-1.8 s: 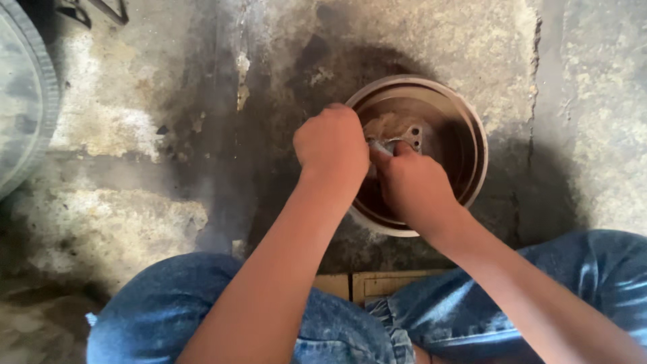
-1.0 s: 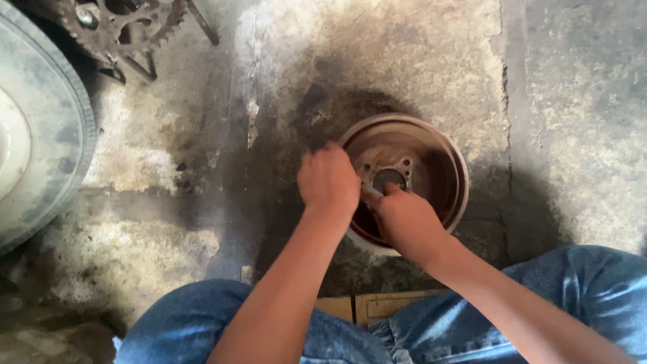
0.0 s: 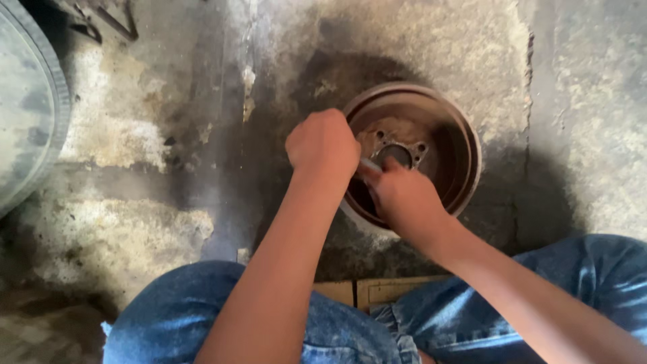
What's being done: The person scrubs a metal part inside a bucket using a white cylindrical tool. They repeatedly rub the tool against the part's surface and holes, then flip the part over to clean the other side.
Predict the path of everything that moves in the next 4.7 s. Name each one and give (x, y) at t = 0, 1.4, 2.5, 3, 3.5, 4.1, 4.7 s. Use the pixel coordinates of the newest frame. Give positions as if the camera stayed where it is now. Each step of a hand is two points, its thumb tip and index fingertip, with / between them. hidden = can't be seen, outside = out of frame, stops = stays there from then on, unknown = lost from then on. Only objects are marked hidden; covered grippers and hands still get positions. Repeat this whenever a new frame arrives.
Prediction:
small grey-white scrubbing tool: (371, 166) (373, 167) (377, 169) (378, 162) (379, 160) (381, 172) (390, 139)
left hand: (348, 147)/(334, 141) (353, 148)/(336, 138) (359, 148)/(340, 139) (357, 148)/(342, 136) (356, 149)/(342, 136) (350, 137)/(343, 130) (356, 151)/(340, 103)
right hand: (380, 191)/(355, 162) (386, 192)/(361, 166) (396, 196)/(363, 171) (385, 187)/(364, 162) (389, 183)/(367, 166) (405, 195)/(371, 174) (397, 163)/(379, 140)

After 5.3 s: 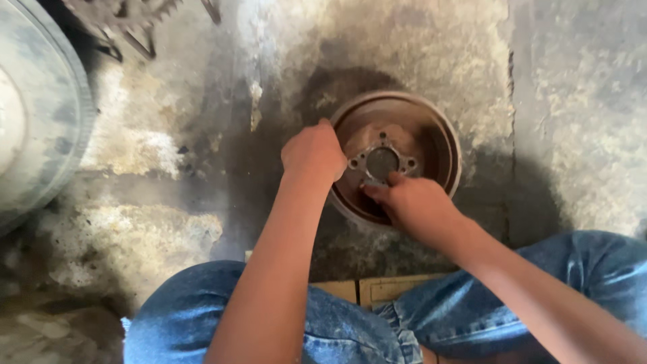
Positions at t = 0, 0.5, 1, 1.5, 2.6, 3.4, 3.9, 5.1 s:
small grey-white scrubbing tool: (375, 184) (363, 170) (366, 179) (361, 179) (361, 170) (384, 187) (382, 187) (369, 174)
left hand: (335, 159)/(322, 139) (331, 161)/(324, 134) (338, 164)/(317, 125) (333, 162)/(324, 142) (338, 164)/(329, 149) (347, 165)/(332, 143) (343, 166)/(331, 149) (339, 156)/(329, 128)
right hand: (387, 204)/(366, 188) (374, 197)/(350, 176) (379, 201)/(352, 184) (376, 202)/(347, 181) (374, 196)/(351, 177) (401, 210)/(368, 182) (394, 207)/(365, 184) (387, 199)/(357, 176)

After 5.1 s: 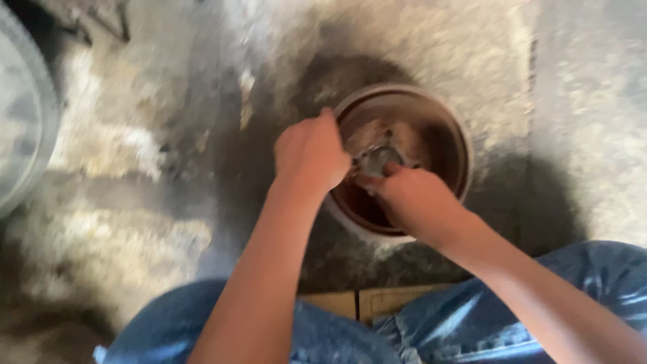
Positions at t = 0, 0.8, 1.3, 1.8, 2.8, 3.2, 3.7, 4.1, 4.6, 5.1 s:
rusty metal brake drum: (394, 162) (391, 157) (398, 182) (396, 179) (400, 177) (403, 176) (401, 178) stops
small grey-white scrubbing tool: (371, 175) (375, 187) (368, 187) (375, 169) (372, 152) (374, 176) (379, 165) (375, 149) (372, 157) (373, 160)
left hand: (339, 156)/(328, 126) (326, 172)/(315, 108) (344, 167)/(357, 102) (356, 168)/(357, 102) (336, 159)/(348, 106) (343, 155)/(354, 102) stops
right hand: (390, 201)/(358, 177) (396, 213)/(362, 188) (375, 205)/(349, 193) (377, 189)/(364, 182) (387, 177)/(364, 153) (385, 204)/(368, 185) (391, 202)/(368, 167) (386, 176)/(363, 153) (381, 181)/(359, 163) (384, 194)/(365, 181)

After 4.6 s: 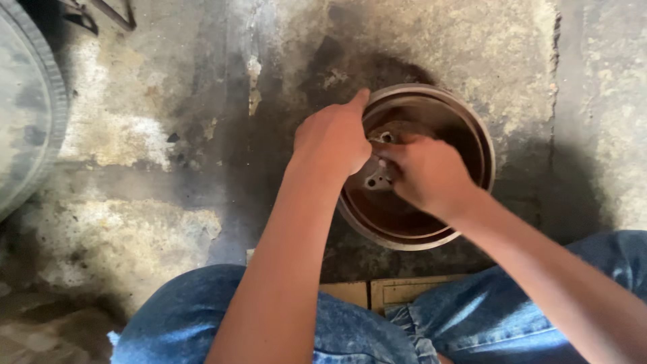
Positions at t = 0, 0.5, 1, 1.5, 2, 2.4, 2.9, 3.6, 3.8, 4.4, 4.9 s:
small grey-white scrubbing tool: (382, 144) (384, 147) (385, 151) (378, 171) (382, 153) (376, 168) (384, 147) (381, 167) (382, 150) (380, 181) (384, 165)
right hand: (391, 170)/(369, 150) (394, 182)/(374, 169) (398, 182)/(375, 157) (389, 196)/(361, 171) (393, 185)/(371, 151) (393, 203)/(364, 172) (393, 176)/(371, 151) (396, 196)/(362, 165) (395, 180)/(367, 151) (398, 207)/(365, 185) (395, 191)/(368, 168)

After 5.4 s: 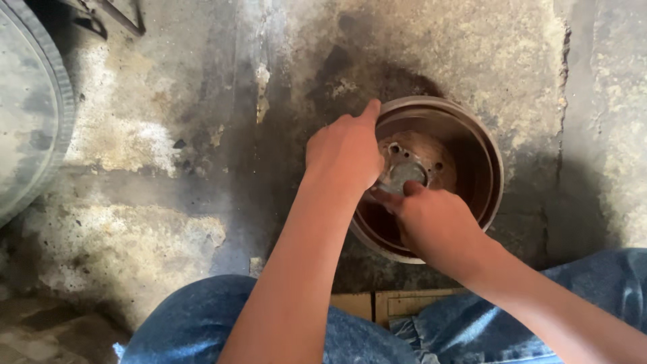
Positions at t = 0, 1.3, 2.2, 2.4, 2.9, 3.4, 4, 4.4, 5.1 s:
small grey-white scrubbing tool: (390, 189) (394, 175) (404, 177) (392, 196) (399, 189) (403, 178) (404, 187) (407, 173) (396, 193)
right hand: (409, 218)/(367, 188) (405, 212)/(384, 185) (417, 209)/(383, 175) (408, 226)/(374, 190) (404, 198)/(392, 191) (418, 188)/(403, 179) (412, 193)/(395, 181) (421, 186)/(401, 169) (409, 207)/(394, 189)

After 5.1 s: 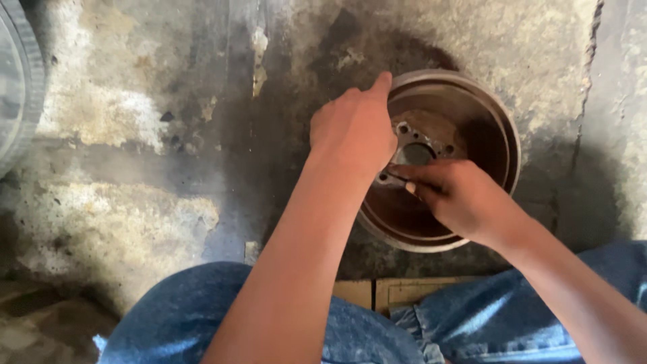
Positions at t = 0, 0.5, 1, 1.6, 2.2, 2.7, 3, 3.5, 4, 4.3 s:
small grey-white scrubbing tool: (397, 177) (399, 178) (397, 177) (393, 193) (392, 173) (395, 179) (393, 180) (395, 183) (401, 201) (382, 166)
left hand: (378, 135)/(381, 72) (381, 138)/(381, 75) (380, 135)/(380, 72) (377, 127)/(383, 72) (379, 133)/(382, 74) (378, 122)/(380, 67) (381, 125)/(377, 68) (368, 135)/(375, 79) (376, 133)/(373, 66) (379, 110)/(363, 69)
right hand: (411, 192)/(395, 173) (411, 191)/(399, 179) (410, 191)/(387, 170) (405, 203)/(392, 191) (405, 203)/(374, 174) (409, 212)/(372, 173) (409, 215)/(371, 181) (416, 218)/(386, 194) (430, 229)/(383, 205) (394, 198)/(363, 162)

